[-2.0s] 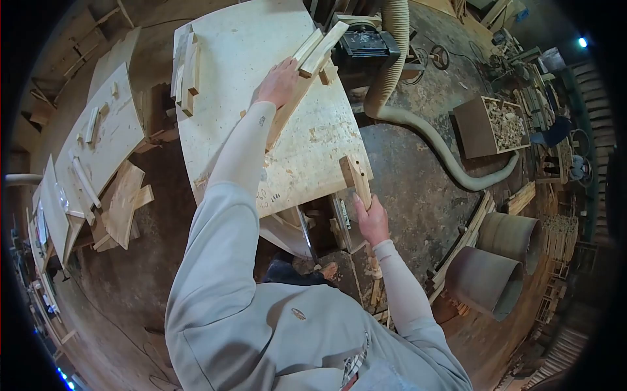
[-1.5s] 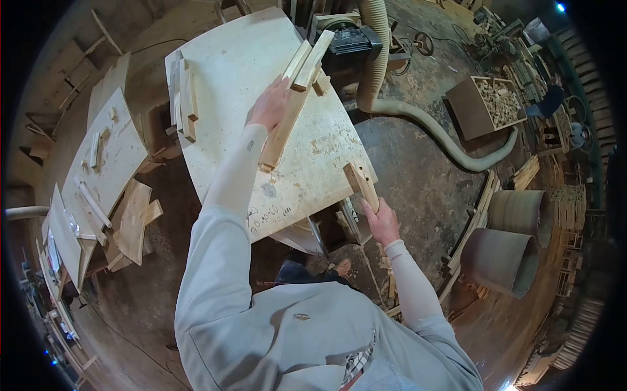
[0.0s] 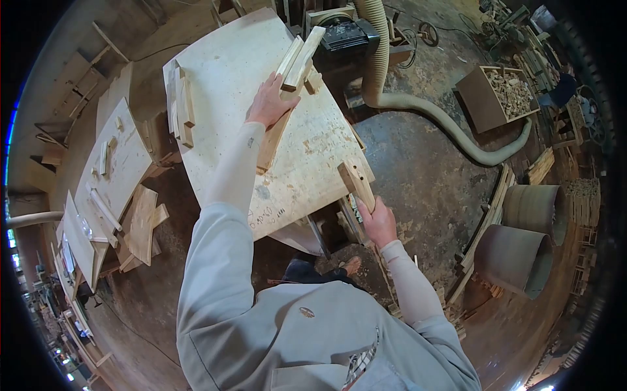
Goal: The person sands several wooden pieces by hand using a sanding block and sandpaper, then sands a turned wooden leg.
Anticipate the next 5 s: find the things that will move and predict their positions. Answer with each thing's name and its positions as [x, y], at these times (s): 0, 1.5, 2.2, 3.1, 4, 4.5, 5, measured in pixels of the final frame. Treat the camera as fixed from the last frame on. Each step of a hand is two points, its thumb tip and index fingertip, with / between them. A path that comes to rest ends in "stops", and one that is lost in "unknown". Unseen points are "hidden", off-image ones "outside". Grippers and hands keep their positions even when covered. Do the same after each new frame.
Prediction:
plywood sliding saw table with fence and turned handle: [269, 127] [286, 189] [296, 187] [264, 133] [274, 160] [298, 195] [297, 185]
short pale wooden piece: [289, 58] [305, 125] [316, 109] [283, 65] [295, 84] [323, 118] [317, 109]
left hand: [298, 100]/[279, 75] [293, 156]/[281, 143] [307, 140]/[297, 130] [277, 85]/[270, 80] [276, 111]/[274, 104] [303, 156]/[301, 148] [307, 136]/[298, 128]
right hand: [359, 203]/[370, 206] [385, 260]/[392, 261] [386, 261]/[394, 261] [357, 203]/[369, 208] [370, 235]/[379, 236] [388, 265]/[396, 266] [386, 261]/[392, 261]

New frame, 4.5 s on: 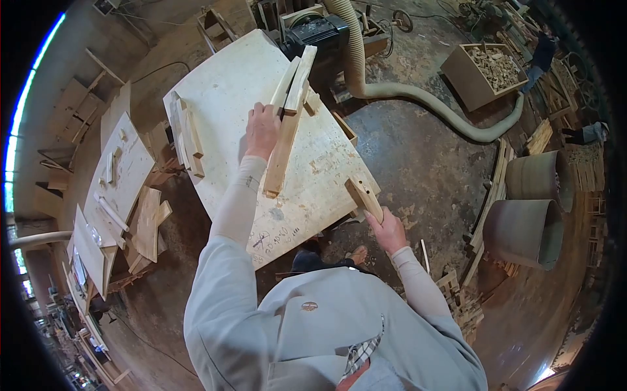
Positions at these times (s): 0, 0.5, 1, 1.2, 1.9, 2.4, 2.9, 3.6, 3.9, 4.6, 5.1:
plywood sliding saw table with fence and turned handle: [270, 152] [270, 145] [267, 139] [260, 127] [245, 100] [243, 95] [256, 128] [268, 138] [259, 118] [241, 93] [251, 119]
short pale wooden piece: [285, 83] [283, 81] [282, 71] [276, 62] [262, 46] [259, 44] [271, 69] [285, 66] [275, 53] [258, 44] [266, 57]
left hand: [272, 118]/[270, 111] [277, 103]/[269, 99] [279, 87]/[271, 83] [272, 78]/[265, 74] [260, 57]/[254, 54] [257, 56]/[252, 55] [262, 82]/[256, 77] [281, 79]/[274, 77] [271, 62]/[264, 62] [257, 50]/[252, 50] [267, 67]/[261, 62]
right hand: [367, 214]/[378, 218] [364, 209]/[374, 213] [361, 203]/[372, 205] [351, 188]/[362, 192] [330, 152]/[342, 158] [326, 142]/[338, 148] [350, 187]/[362, 192] [361, 204]/[373, 206] [348, 181]/[359, 184] [319, 148]/[333, 155] [341, 177]/[354, 182]

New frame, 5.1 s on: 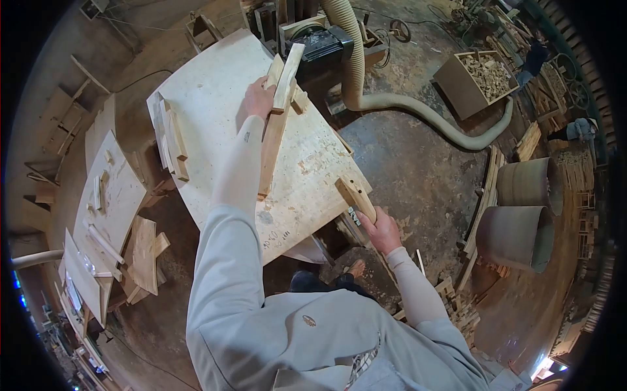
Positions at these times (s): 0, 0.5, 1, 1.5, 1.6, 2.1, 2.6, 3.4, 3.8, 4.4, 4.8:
plywood sliding saw table with fence and turned handle: [259, 147] [276, 148] [281, 131] [245, 83] [247, 88] [251, 107] [236, 106] [286, 170] [295, 157] [247, 101] [238, 102]
short pale wooden piece: [273, 72] [282, 81] [286, 69] [269, 50] [269, 52] [267, 55] [267, 55] [294, 86] [297, 76] [275, 50] [269, 48]
left hand: [274, 85]/[267, 78] [275, 95]/[269, 92] [282, 78]/[276, 78] [265, 55]/[261, 58] [266, 57]/[261, 60] [267, 57]/[262, 59] [266, 60]/[261, 59] [288, 92]/[285, 95] [291, 83]/[289, 86] [269, 56]/[267, 59] [265, 51]/[263, 55]
right hand: [360, 214]/[370, 217] [370, 222]/[378, 223] [368, 220]/[377, 220] [344, 184]/[355, 185] [345, 186]/[355, 187] [344, 185]/[356, 190] [343, 189]/[354, 193] [376, 238]/[385, 240] [377, 237]/[386, 237] [350, 196]/[361, 198] [342, 186]/[354, 192]

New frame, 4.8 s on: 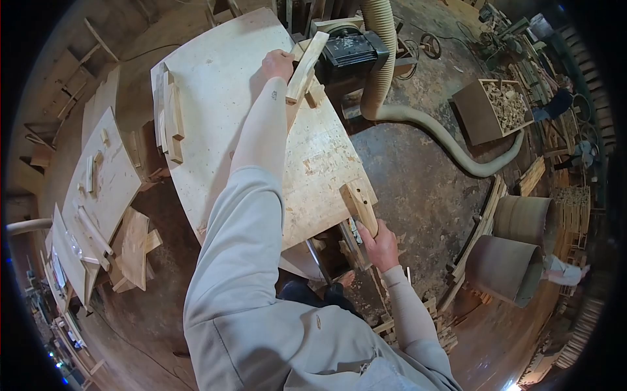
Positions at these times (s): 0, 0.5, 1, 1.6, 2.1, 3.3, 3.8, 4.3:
plywood sliding saw table with fence and turned handle: [265, 132] [254, 126] [275, 206] [381, 258] [382, 261] [350, 272] [290, 263] [277, 245]
short pale wooden piece: [298, 52] [294, 52] [321, 93] [452, 288] hidden hidden hidden hidden
short pale wooden piece: [174, 110] [174, 110] [174, 110] [174, 110] [174, 110] [174, 110] [174, 110] [203, 169]
left hand: [293, 54]/[289, 58] [290, 55]/[287, 56] [315, 94]/[309, 83] [441, 288]/[450, 279] [444, 281]/[443, 270] [434, 288]/[434, 279] [212, 216]/[188, 210] [216, 194]/[202, 177]
right hand: [361, 226]/[371, 231] [359, 224]/[369, 227] [375, 265]/[384, 262] [451, 296]/[453, 288] [416, 316]/[420, 313] [403, 320]/[408, 302] [390, 318]/[398, 309] [381, 298]/[392, 290]

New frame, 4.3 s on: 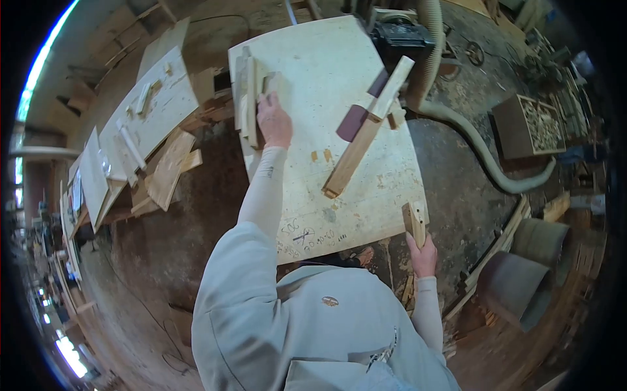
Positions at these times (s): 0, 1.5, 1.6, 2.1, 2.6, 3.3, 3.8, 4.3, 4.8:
plywood sliding saw table with fence and turned handle: [331, 142] [366, 137] [362, 119] [343, 81] [331, 64] [338, 63] [332, 60] [336, 86] [359, 122]
short pale wooden piece: [271, 90] [369, 71] [367, 63] [359, 42] [353, 32] [358, 30] [351, 28] [360, 44] [363, 67]
left hand: [279, 109]/[271, 93] [382, 83]/[373, 75] [377, 71]/[368, 63] [363, 46]/[356, 40] [357, 33]/[351, 29] [362, 33]/[355, 29] [353, 30]/[346, 29] [361, 50]/[356, 41] [365, 77]/[358, 73]
right hand: [408, 236]/[418, 235] [419, 227]/[421, 231] [417, 213]/[419, 218] [407, 169]/[410, 179] [401, 147]/[404, 156] [404, 148]/[408, 158] [399, 140]/[403, 152] [408, 175]/[410, 185] [420, 210]/[420, 215]

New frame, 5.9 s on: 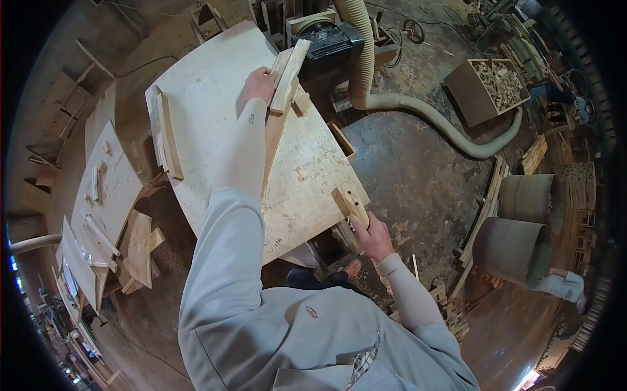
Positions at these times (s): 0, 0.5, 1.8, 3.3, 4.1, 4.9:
plywood sliding saw table with fence and turned handle: [258, 145] [262, 122] [279, 196] [243, 119] [242, 131] [273, 174]
short pale wooden piece: [280, 65] hidden [304, 107] [272, 46] [270, 55] [299, 82]
left hand: [275, 72]/[270, 72] [265, 54]/[261, 53] [290, 111]/[284, 104] [268, 53]/[265, 55] [267, 60]/[265, 57] [290, 87]/[288, 89]
right hand: [353, 218]/[360, 220] [342, 179]/[349, 180] [379, 262]/[382, 260] [337, 192]/[345, 198] [341, 204]/[350, 209] [371, 253]/[376, 252]

